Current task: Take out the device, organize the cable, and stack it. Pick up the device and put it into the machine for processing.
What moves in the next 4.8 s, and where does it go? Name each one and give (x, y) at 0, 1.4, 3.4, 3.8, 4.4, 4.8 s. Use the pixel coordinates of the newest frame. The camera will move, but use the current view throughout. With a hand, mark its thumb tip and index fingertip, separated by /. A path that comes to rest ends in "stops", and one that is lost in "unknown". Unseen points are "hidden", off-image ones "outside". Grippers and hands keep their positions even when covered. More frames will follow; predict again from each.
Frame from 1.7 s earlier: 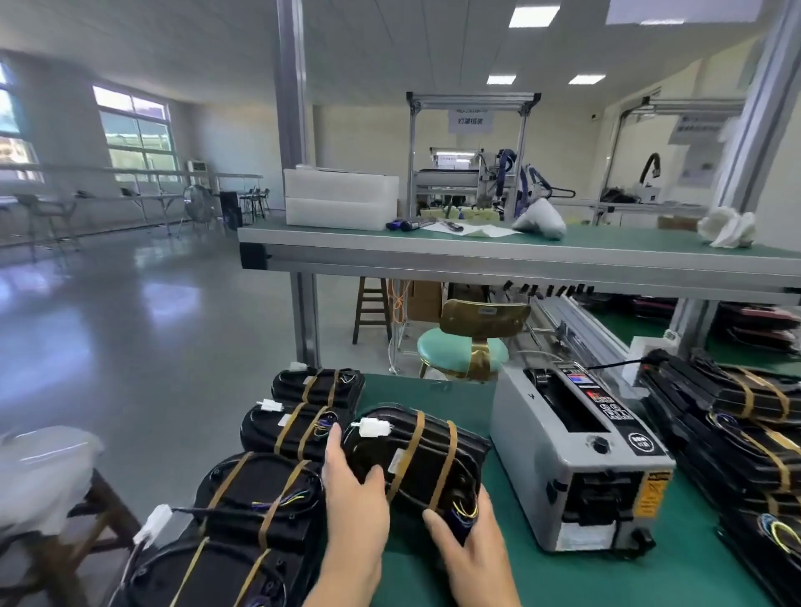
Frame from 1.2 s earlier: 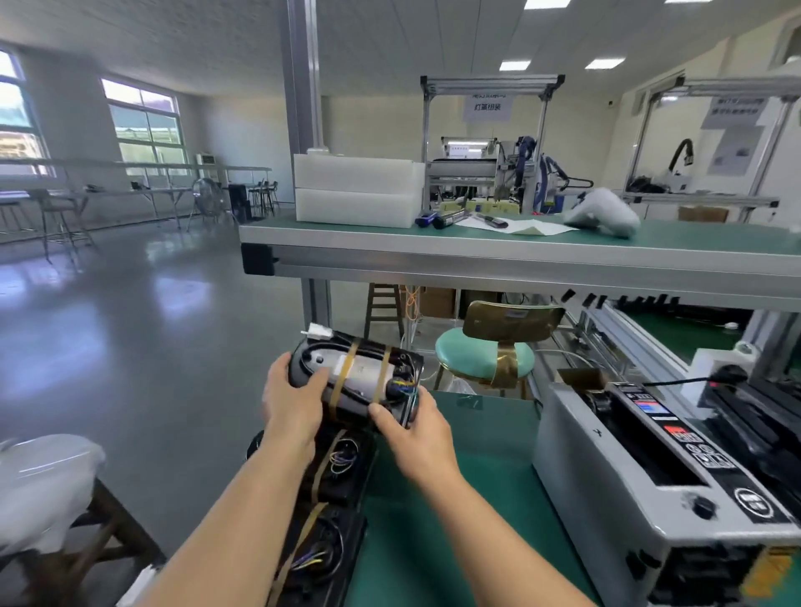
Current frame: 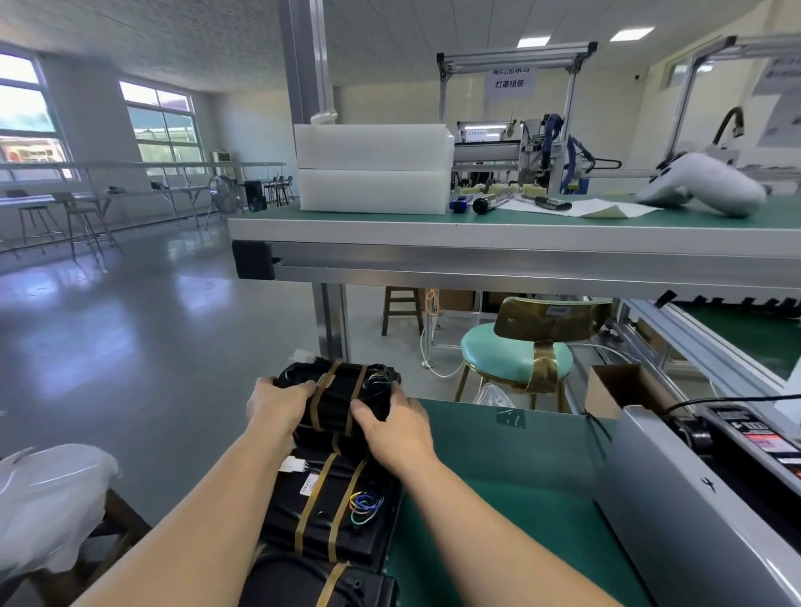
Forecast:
left hand: (314, 383)/(285, 384) (452, 469)/(408, 426) unknown
right hand: (357, 394)/(390, 382) (500, 537)/(529, 495) unknown

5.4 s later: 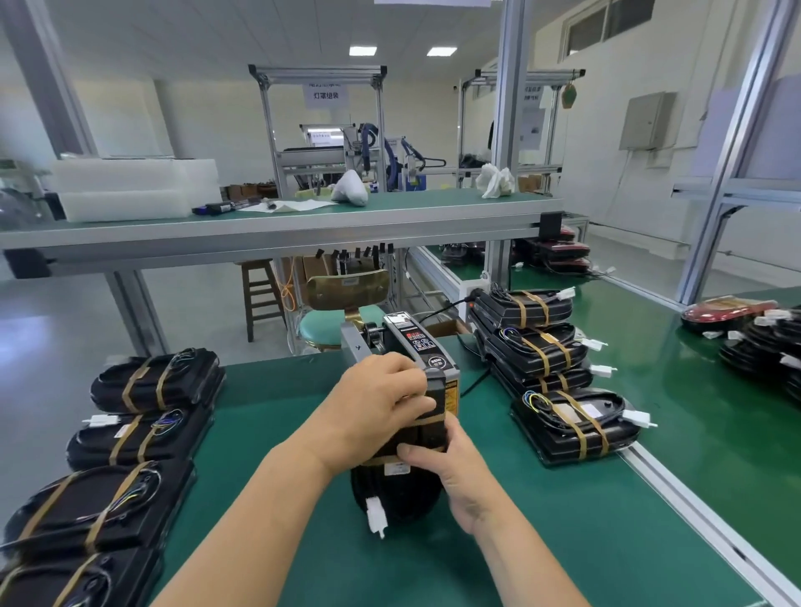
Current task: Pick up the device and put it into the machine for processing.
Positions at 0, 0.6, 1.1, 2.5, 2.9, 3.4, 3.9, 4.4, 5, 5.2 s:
black oval device with cable and tan bands: (398, 457) (352, 464) (345, 459) (347, 462) (345, 462) (350, 461) (347, 460) (345, 460) (342, 459) (333, 461)
left hand: (434, 398)/(412, 406) (359, 413)/(321, 369) (352, 413)/(322, 388) (321, 403)/(326, 401) (324, 389)/(324, 399) (332, 388)/(324, 400) (316, 391)/(319, 400) (332, 389)/(317, 399) (335, 394)/(311, 403) (319, 401)/(316, 402)
right hand: (393, 458)/(408, 417) (357, 472)/(364, 429) (430, 412)/(423, 418) (371, 394)/(359, 394) (363, 399)/(347, 401) (362, 402)/(348, 403) (357, 401)/(342, 403) (358, 401)/(344, 404) (384, 407)/(372, 395) (387, 427)/(374, 411)

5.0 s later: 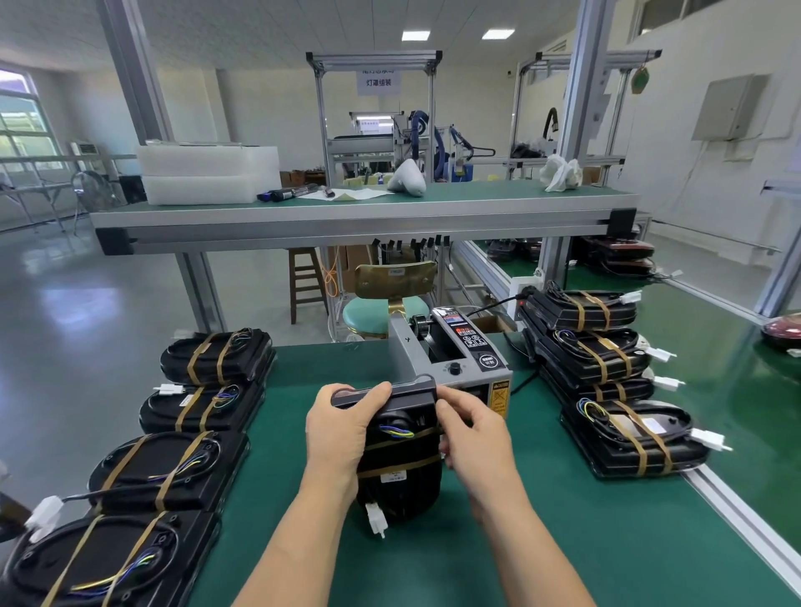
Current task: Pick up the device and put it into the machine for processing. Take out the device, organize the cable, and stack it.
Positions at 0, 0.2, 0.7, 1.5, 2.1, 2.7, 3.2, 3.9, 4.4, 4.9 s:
black oval device with cable and tan bands: (394, 451) (386, 452) (388, 454) (416, 464) (437, 467) (436, 469) (437, 467) (429, 468) (434, 466) (445, 463)
left hand: (389, 386)/(364, 393) (372, 392)/(371, 392) (348, 394)/(387, 387) (403, 444)/(388, 424) (401, 452)/(393, 418) (388, 449)/(380, 404) (371, 418)/(395, 416) (384, 425)/(398, 431) (397, 428)/(396, 427) (416, 419)/(437, 413)
right hand: (436, 403)/(425, 390) (437, 423)/(426, 405) (471, 408)/(465, 415) (470, 399)/(472, 405) (409, 437)/(394, 431) (395, 444)/(380, 443) (393, 443)/(379, 443) (475, 414)/(464, 412) (474, 410)/(471, 411) (464, 403)/(464, 415)

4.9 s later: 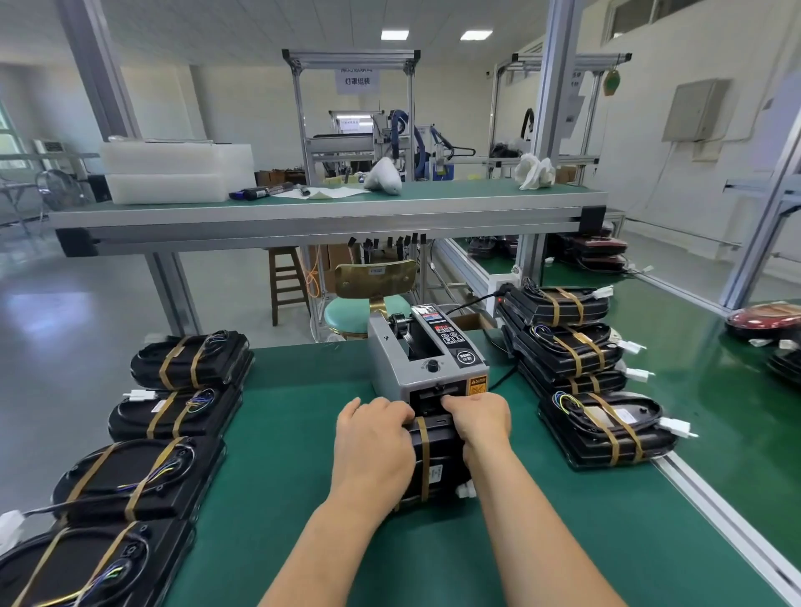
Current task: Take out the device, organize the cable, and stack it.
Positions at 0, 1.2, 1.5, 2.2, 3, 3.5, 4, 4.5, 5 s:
black oval device with cable and tan bands: (423, 459) (436, 462) (437, 462) (438, 461) (426, 453) (380, 450) (401, 444) (390, 444) (384, 451)
left hand: (394, 417)/(415, 410) (420, 412)/(424, 414) (418, 408)/(424, 411) (430, 405)/(423, 414) (477, 440)/(439, 418) (399, 451)/(395, 424) (385, 459)/(408, 406) (386, 447)/(387, 403) (383, 446)/(386, 400)
right hand: (443, 400)/(442, 412) (444, 422)/(438, 421) (443, 426)/(436, 431) (467, 417)/(463, 432) (485, 429)/(467, 412) (446, 411)/(447, 412) (442, 408)/(449, 411) (416, 385)/(420, 395) (402, 393)/(399, 400)

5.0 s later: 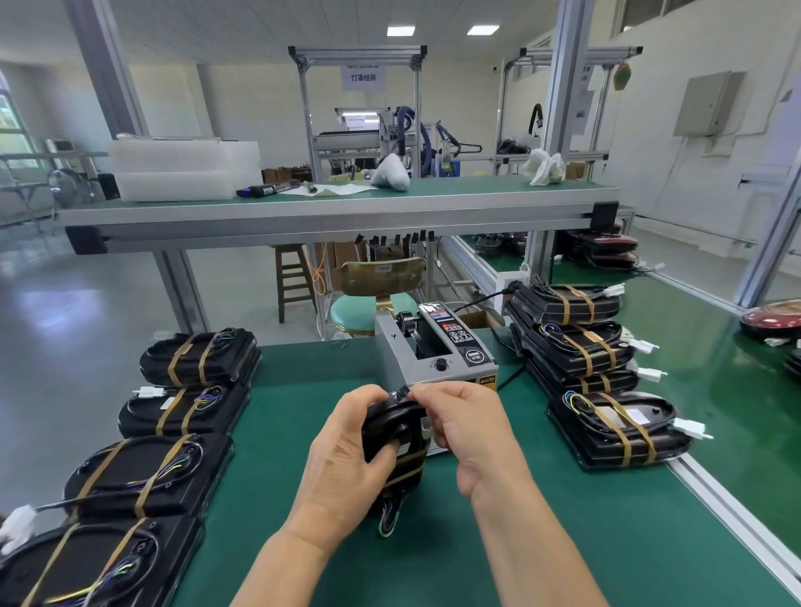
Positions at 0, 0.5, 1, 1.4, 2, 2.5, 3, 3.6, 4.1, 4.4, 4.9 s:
black oval device with cable and tan bands: (392, 451) (392, 452) (390, 449) (390, 450) (392, 453) (392, 449) (394, 448) (396, 445) (373, 451) (386, 455) (412, 469)
left hand: (391, 445)/(394, 399) (385, 448)/(401, 394) (383, 449)/(390, 389) (381, 449)/(386, 388) (381, 455)/(398, 399) (384, 446)/(397, 394) (391, 425)/(396, 364) (372, 432)/(373, 370) (331, 440)/(344, 395) (344, 461)/(362, 407) (367, 492)/(378, 426)
right hand: (409, 393)/(407, 399) (404, 392)/(403, 409) (400, 390)/(397, 404) (398, 390)/(395, 406) (402, 396)/(401, 414) (423, 398)/(410, 390) (425, 401)/(410, 388) (457, 405)/(454, 411) (452, 405)/(446, 409) (458, 403)/(450, 407) (470, 381)/(466, 387)

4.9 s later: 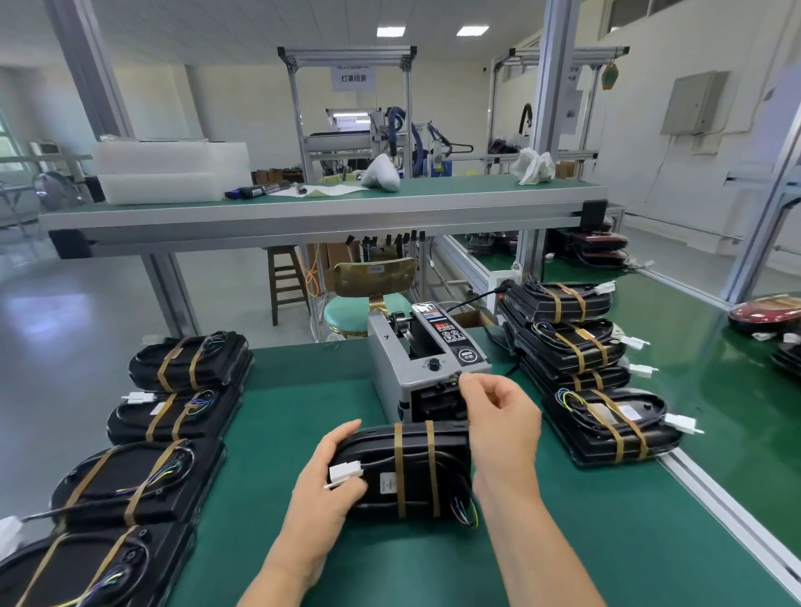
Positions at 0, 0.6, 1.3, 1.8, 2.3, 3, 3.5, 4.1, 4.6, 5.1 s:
left hand: (360, 495)/(371, 428) (347, 450)/(366, 445) (349, 434)/(372, 446) (354, 432)/(370, 448) (354, 431)/(362, 454) (384, 417)/(363, 450) (437, 464)/(413, 421) (421, 431)/(411, 410) (433, 432)/(427, 414) (432, 435)/(426, 418)
right hand: (462, 381)/(458, 386) (394, 447)/(375, 440) (387, 449)/(367, 446) (381, 451)/(361, 447) (437, 414)/(426, 408) (454, 420)/(448, 420) (455, 409)/(447, 409) (443, 401)/(439, 406) (451, 416)/(445, 417) (450, 423)/(438, 423)

